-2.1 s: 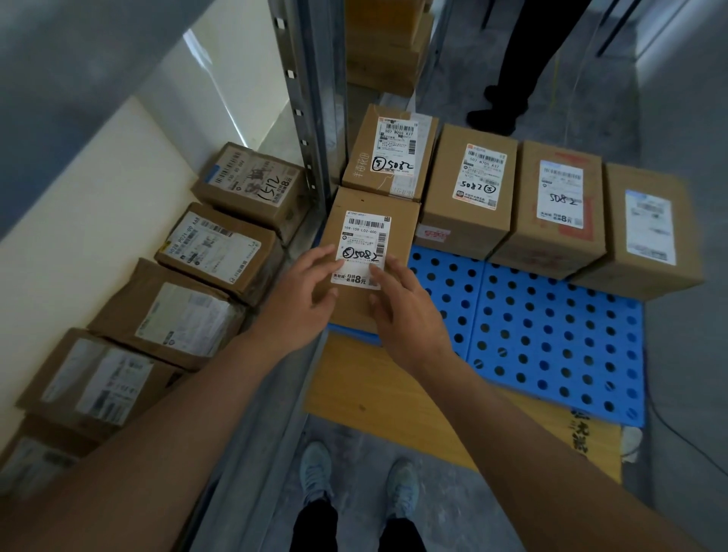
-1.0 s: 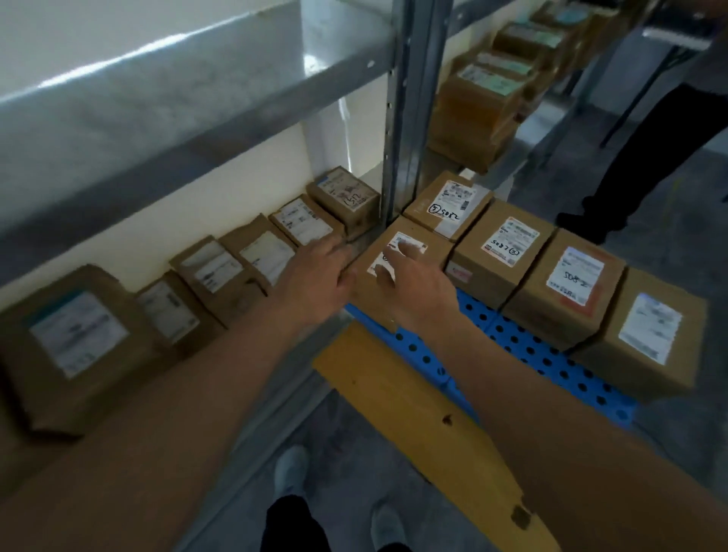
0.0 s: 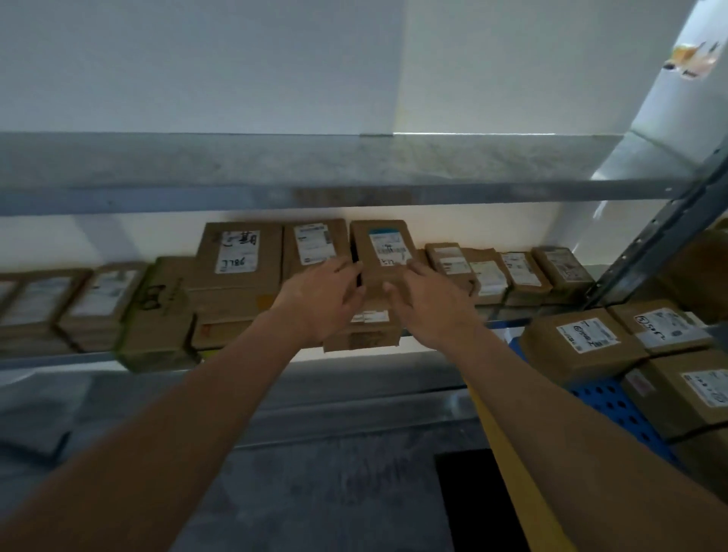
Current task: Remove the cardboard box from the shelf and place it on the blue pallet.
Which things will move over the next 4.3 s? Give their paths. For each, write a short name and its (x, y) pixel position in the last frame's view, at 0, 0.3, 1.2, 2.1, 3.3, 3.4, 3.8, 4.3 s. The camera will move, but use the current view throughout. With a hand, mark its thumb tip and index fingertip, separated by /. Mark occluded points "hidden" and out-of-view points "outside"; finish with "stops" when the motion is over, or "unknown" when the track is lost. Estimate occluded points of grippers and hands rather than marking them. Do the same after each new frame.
cardboard box marked 7786: (235, 264) (235, 264) (234, 255) (205, 268) (154, 298) (160, 305) (231, 328) (390, 342)
left hand: (366, 285)/(362, 270) (263, 299)/(263, 282) (212, 287)/(215, 287) (184, 292)/(192, 275) (125, 331)/(147, 300) (129, 338)/(152, 306) (193, 368)/(218, 331) (345, 369)/(370, 338)
right hand: (385, 282)/(394, 276) (291, 289)/(305, 267) (242, 281)/(249, 269) (211, 289)/(226, 269) (150, 338)/(181, 308) (154, 348)/(189, 314) (223, 386)/(262, 345) (374, 397)/(417, 367)

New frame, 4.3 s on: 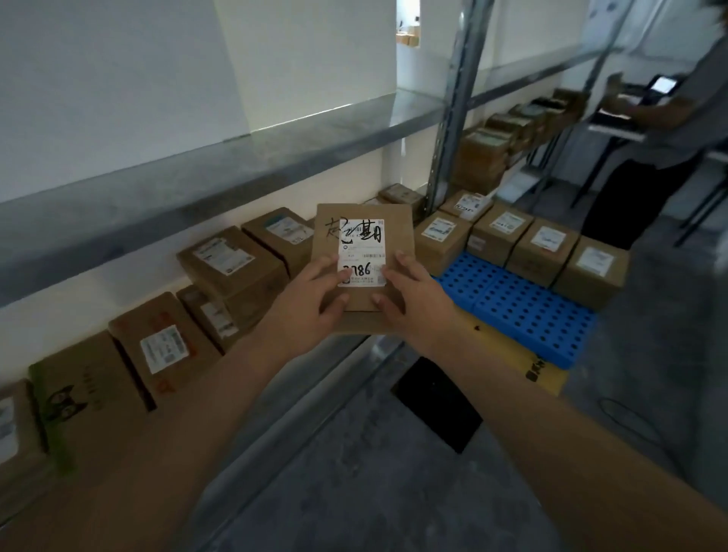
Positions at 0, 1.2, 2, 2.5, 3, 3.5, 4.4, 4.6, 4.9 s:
cardboard box marked 7786: (363, 262) (499, 245) (488, 250) (482, 257) (481, 262) stops
left hand: (345, 296)/(345, 271) (483, 253)/(487, 241) (472, 247)/(477, 242) (466, 253)/(473, 245) (463, 256)/(471, 249) (462, 258)/(473, 248) (467, 246)/(473, 240) (472, 237)/(476, 230) (479, 220)/(482, 215)
right hand: (377, 296)/(386, 267) (503, 256)/(531, 244) (487, 250)/(505, 245) (481, 256)/(497, 250) (479, 263)/(494, 258) (478, 267)/(492, 260) (483, 252)/(495, 250) (484, 241)/(496, 240) (490, 221)/(502, 220)

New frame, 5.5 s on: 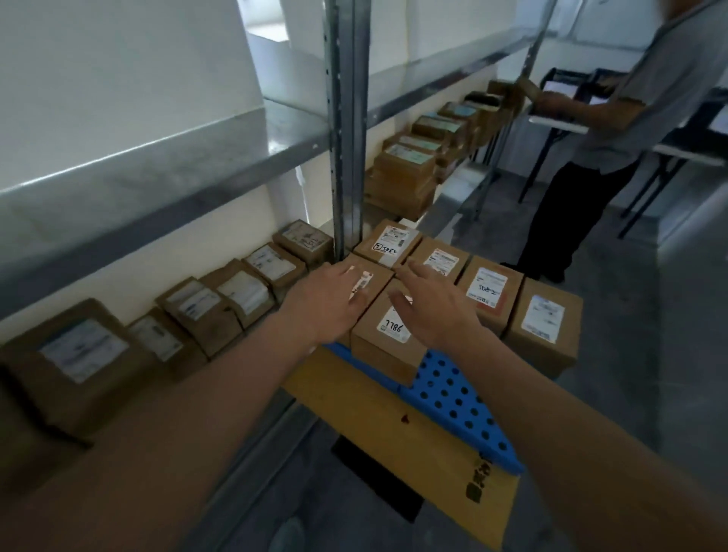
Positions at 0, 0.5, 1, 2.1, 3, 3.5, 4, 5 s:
cardboard box with white barcode label: (28, 438) (28, 438) (28, 438) outside outside outside outside (256, 422)
left hand: (366, 287)/(358, 270) (245, 345)/(235, 340) outside outside outside outside outside (218, 531)/(206, 450)
right hand: (392, 287)/(398, 263) (270, 329)/(276, 313) (0, 494)/(39, 456) outside outside outside outside (245, 521)/(282, 449)

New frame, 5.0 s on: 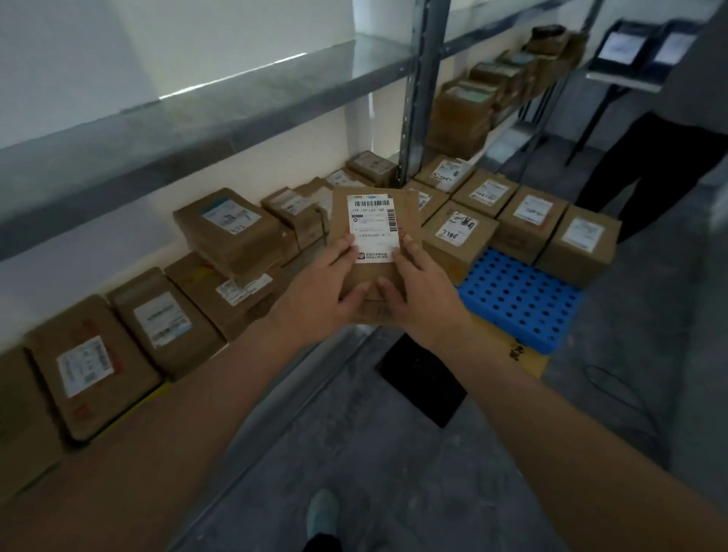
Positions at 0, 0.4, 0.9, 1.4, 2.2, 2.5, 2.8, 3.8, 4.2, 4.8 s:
cardboard box with white barcode label: (374, 242) (451, 226) (505, 228) (529, 248) (514, 259) stops
left hand: (365, 283)/(350, 246) (436, 255)/(430, 223) (485, 246)/(486, 220) (517, 260)/(514, 241) (504, 271)/(502, 256) (507, 270)/(502, 257) (499, 267)/(500, 253) (494, 241)/(492, 234) (457, 208)/(449, 204) (347, 216)/(332, 217)
right hand: (381, 278)/(397, 251) (450, 251)/(473, 234) (498, 247)/(523, 237) (529, 260)/(547, 252) (512, 274)/(524, 266) (512, 274)/(524, 266) (508, 276)/(521, 264) (514, 241)/(518, 230) (475, 203)/(479, 193) (364, 211)/(367, 197)

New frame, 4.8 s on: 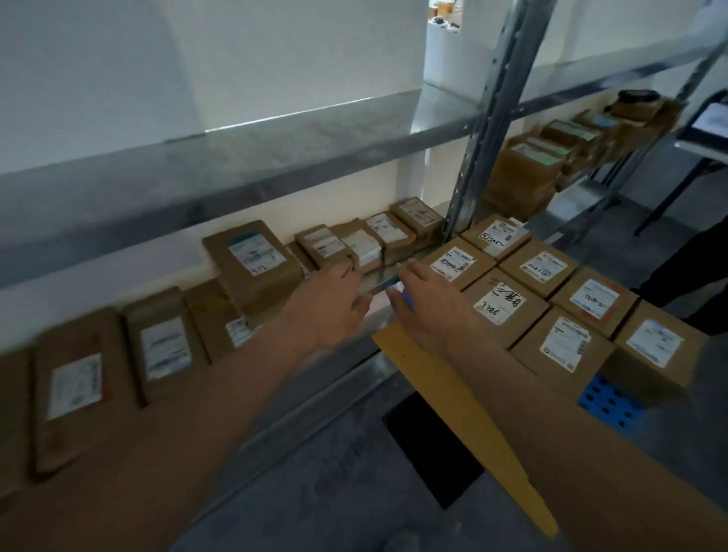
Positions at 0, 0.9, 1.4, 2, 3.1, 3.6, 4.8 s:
cardboard box with blue-striped 512 label: (255, 266) (257, 260) (256, 264) (258, 257) (359, 278) (538, 339) (701, 414)
left hand: (370, 293)/(356, 284) (267, 287)/(255, 273) (254, 279)/(243, 265) (258, 282)/(247, 259) (347, 309)/(348, 273) (508, 363)/(507, 322) (648, 435)/(650, 406)
right hand: (391, 289)/(399, 269) (291, 271)/(286, 260) (276, 267)/(271, 253) (282, 275)/(274, 255) (367, 315)/(392, 285) (535, 375)/(567, 343) (663, 454)/(689, 446)

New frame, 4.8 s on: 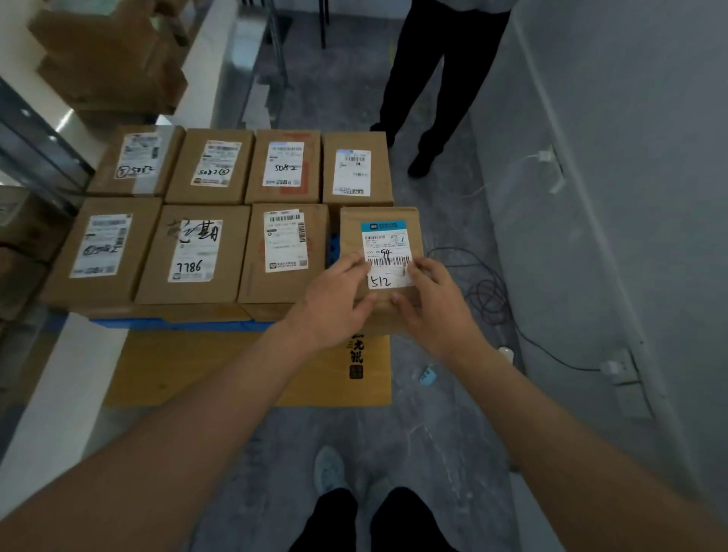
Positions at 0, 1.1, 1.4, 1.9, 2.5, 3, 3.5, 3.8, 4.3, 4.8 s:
cardboard box with blue-striped 512 label: (383, 262) (376, 251) (376, 250) (365, 244) (365, 244) (365, 244) (365, 244) hidden hidden hidden
left hand: (377, 294)/(367, 259) (364, 298)/(356, 274) (358, 301)/(351, 278) (348, 300)/(343, 289) (292, 261)/(285, 236) (155, 247)/(143, 241) outside outside unknown
right hand: (397, 296)/(410, 266) (382, 294)/(387, 271) (379, 294)/(384, 271) (375, 289)/(381, 261) (306, 249)/(311, 239) (185, 228)/(186, 190) outside outside unknown

